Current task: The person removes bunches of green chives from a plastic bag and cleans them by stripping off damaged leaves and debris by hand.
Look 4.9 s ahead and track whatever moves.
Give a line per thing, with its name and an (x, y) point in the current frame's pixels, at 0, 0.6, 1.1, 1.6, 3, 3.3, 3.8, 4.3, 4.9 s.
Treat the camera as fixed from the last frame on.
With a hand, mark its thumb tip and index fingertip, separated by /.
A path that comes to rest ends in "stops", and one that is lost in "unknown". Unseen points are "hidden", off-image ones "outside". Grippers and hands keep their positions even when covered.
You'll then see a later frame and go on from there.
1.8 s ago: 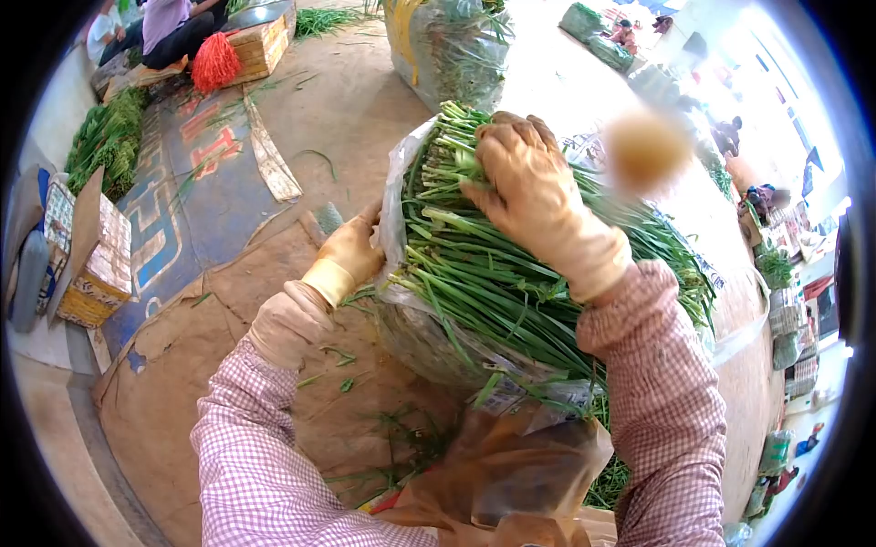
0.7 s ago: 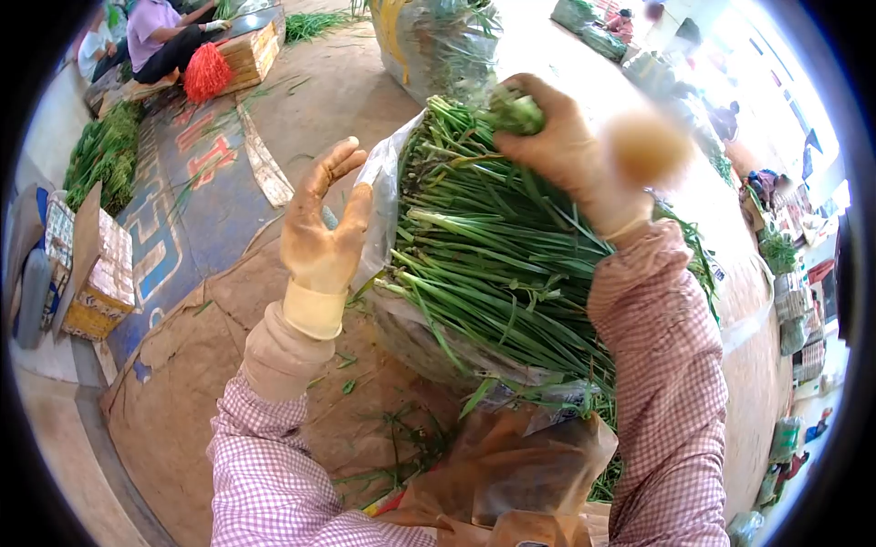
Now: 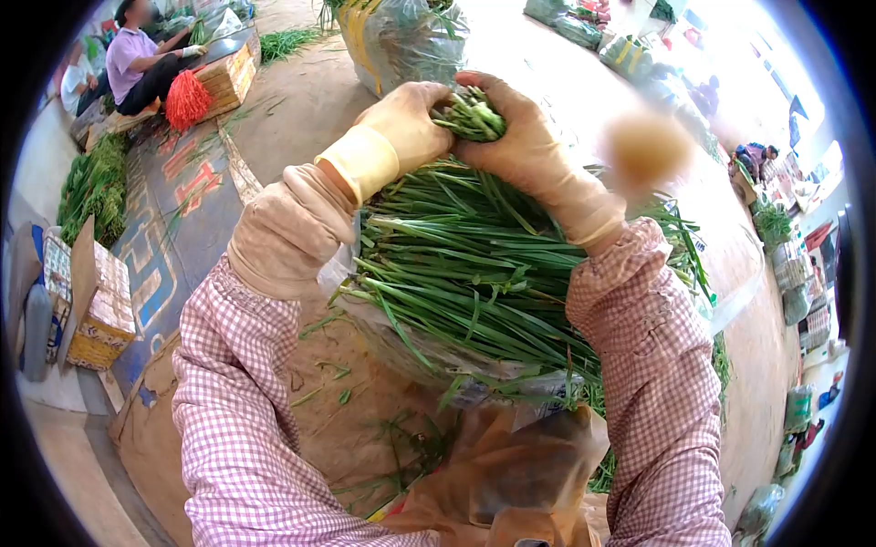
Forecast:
bunch of green chives: (490, 144) (590, 160) (595, 194) (600, 212) (670, 498) (641, 531) (630, 520) (633, 516) (645, 519)
left hand: (446, 138)/(453, 104) (444, 153)/(453, 145) (433, 171)/(433, 168) (450, 170)/(452, 155) unknown
right hand: (454, 143)/(460, 82) (570, 118)/(578, 69) (561, 148)/(569, 111) (571, 165)/(581, 132) (769, 491)/(774, 479) (719, 493)/(718, 487) (691, 459)/(685, 459) (685, 459)/(679, 458) (685, 471)/(682, 460)

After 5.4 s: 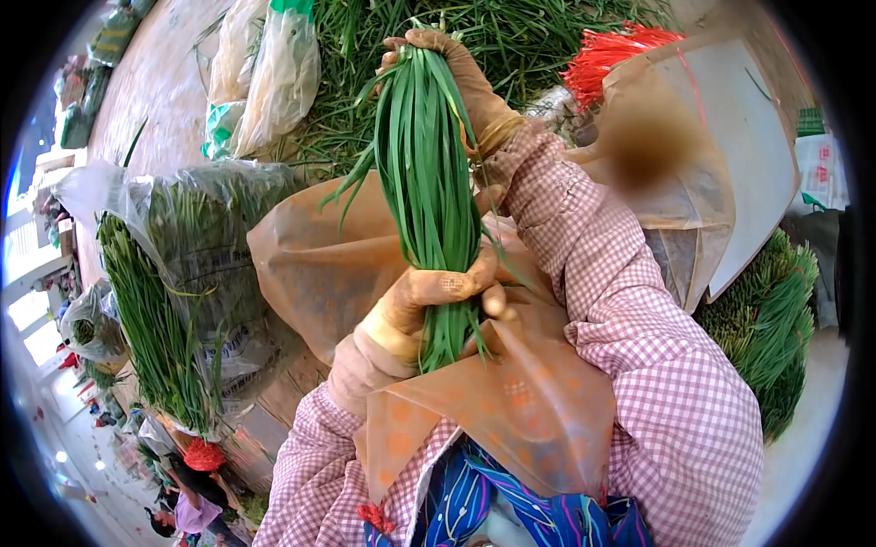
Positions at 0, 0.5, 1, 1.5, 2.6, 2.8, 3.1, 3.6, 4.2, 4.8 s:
bunch of green chives: (430, 185) (296, 87) (269, 154) (282, 285) (292, 286) (298, 281) (286, 285) (273, 295) (295, 287) (313, 286)
left hand: (471, 280)/(496, 215) (278, 107)/(285, 125) (291, 248)/(292, 228) (293, 385)/(309, 352) (301, 387)/(321, 364) (302, 385)/(322, 362) (302, 383)/(320, 351) (312, 385)/(320, 321) (332, 381)/(325, 338) (331, 380)/(329, 352)
right hand: (414, 36)/(398, 44) (424, 123)/(412, 149) (324, 83)/(255, 112) (347, 34)/(341, 59) (321, 174)/(320, 178) (412, 62)/(413, 67) (332, 172)/(330, 185) (277, 236)/(253, 212) (332, 219)/(310, 201) (319, 222)/(312, 185)

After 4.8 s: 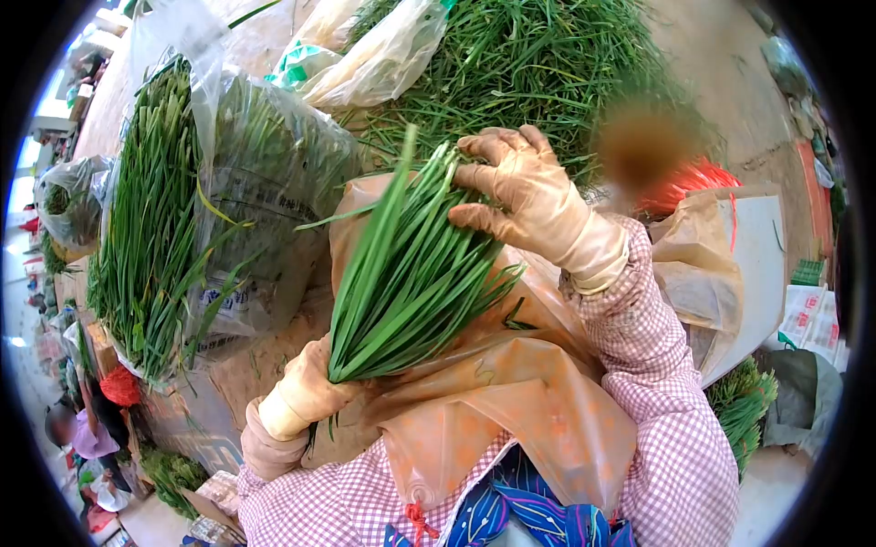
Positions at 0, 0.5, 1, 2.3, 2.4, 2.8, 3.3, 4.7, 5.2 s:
bunch of green chives: (404, 273) (423, 291) (442, 304) (464, 325) (465, 320) (462, 320) (419, 270) (472, 188) (468, 300)
left hand: (365, 380)/(372, 348) (378, 385)/(370, 317) (365, 384)/(367, 312) (376, 379)/(393, 327) (383, 378)/(390, 322) (375, 384)/(388, 321) (373, 372)/(376, 322) (373, 302)/(366, 184) (392, 414)/(394, 342)
right hand: (458, 213)/(459, 173) (477, 231)/(463, 210) (614, 148)/(617, 132) (500, 242)/(495, 230) (543, 167)/(542, 165) (493, 256)/(478, 245) (624, 95)/(615, 98) (514, 184)/(458, 192) (530, 176)/(460, 173)

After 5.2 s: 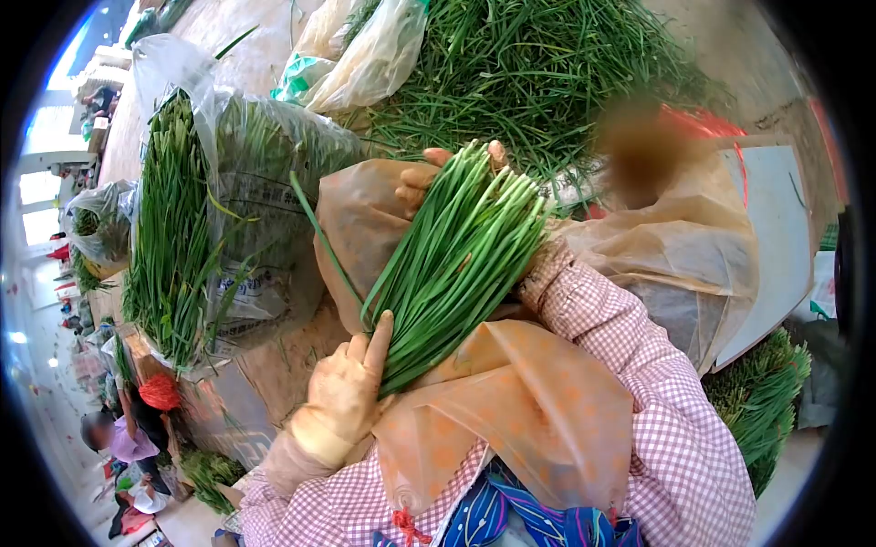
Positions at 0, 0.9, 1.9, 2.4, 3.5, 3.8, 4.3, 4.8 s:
bunch of green chives: (445, 267) (480, 275) (469, 272) (464, 271) (480, 268) stops
left hand: (385, 384)/(377, 310) (494, 276)/(515, 225) (455, 274)/(484, 235) (430, 247)/(463, 219) (438, 240)/(464, 215) (439, 242)/(458, 223) (446, 247)/(470, 217) (461, 258)/(471, 229)
right hand: (497, 142)/(425, 149) (556, 70)/(500, 95) (559, 194)/(557, 189) (521, 196)/(531, 189) (488, 162)/(485, 152) (472, 184)/(482, 177) (575, 211)/(545, 204) (441, 182)/(449, 172)

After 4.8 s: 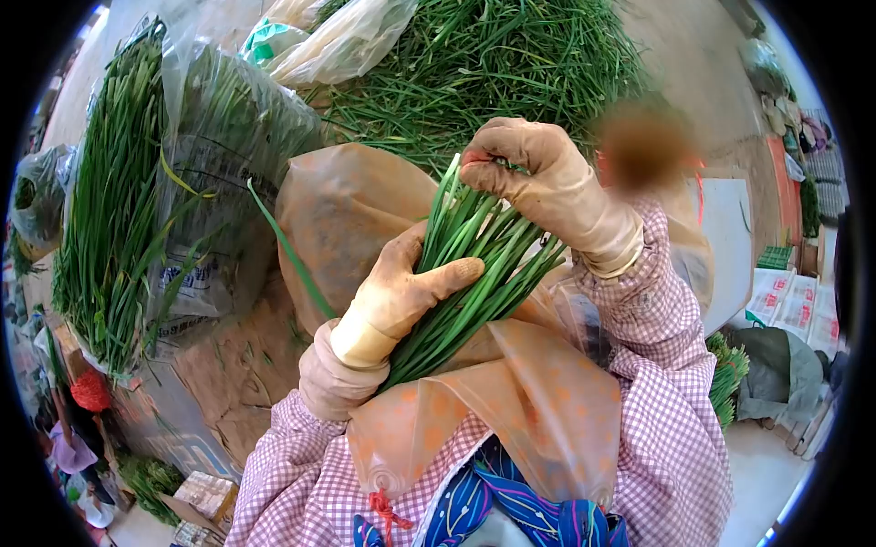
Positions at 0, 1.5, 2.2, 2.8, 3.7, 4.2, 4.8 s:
bunch of green chives: (463, 267) (486, 248) (603, 221) (750, 140) (723, 269) (723, 269) hidden
left hand: (480, 260)/(478, 229) (517, 303)/(510, 232) (428, 188)/(434, 165) (456, 223)/(467, 197) (512, 226)/(526, 195) (503, 240)/(517, 196) (133, 411)/(121, 408)
right hand: (465, 177)/(469, 167) (610, 101)/(591, 63) (772, 170)/(762, 131) unknown

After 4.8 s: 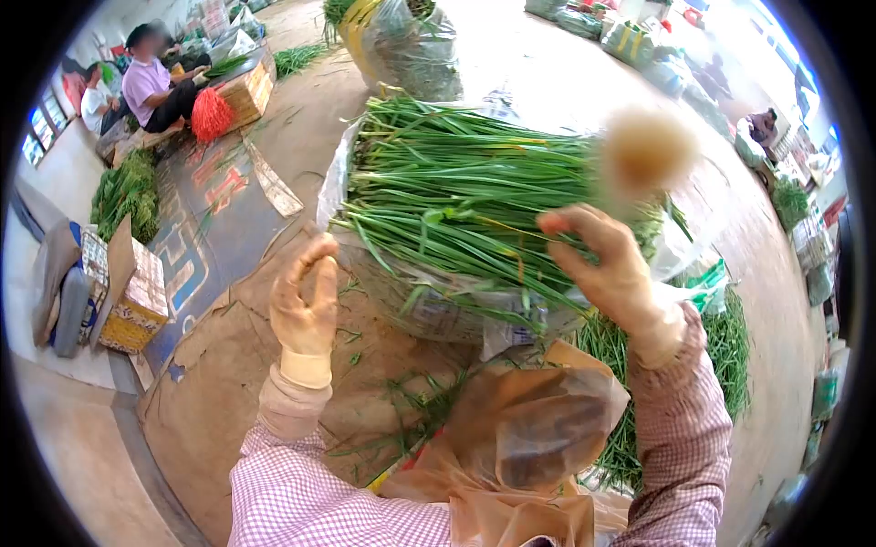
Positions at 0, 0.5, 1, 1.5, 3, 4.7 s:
bunch of green chives: (500, 205) (452, 189) (456, 200) (456, 166) (508, 104) (496, 113)
left hand: (341, 266)/(336, 245) (342, 208)/(336, 194) (340, 235)/(330, 215) (322, 236)/(307, 216) (401, 141)/(381, 112) (516, 156)/(495, 94)
right hand: (555, 249)/(549, 221) (462, 225)/(445, 168) (467, 230)/(455, 184) (474, 191)/(478, 155) (533, 130)/(536, 114) (447, 115)/(462, 49)

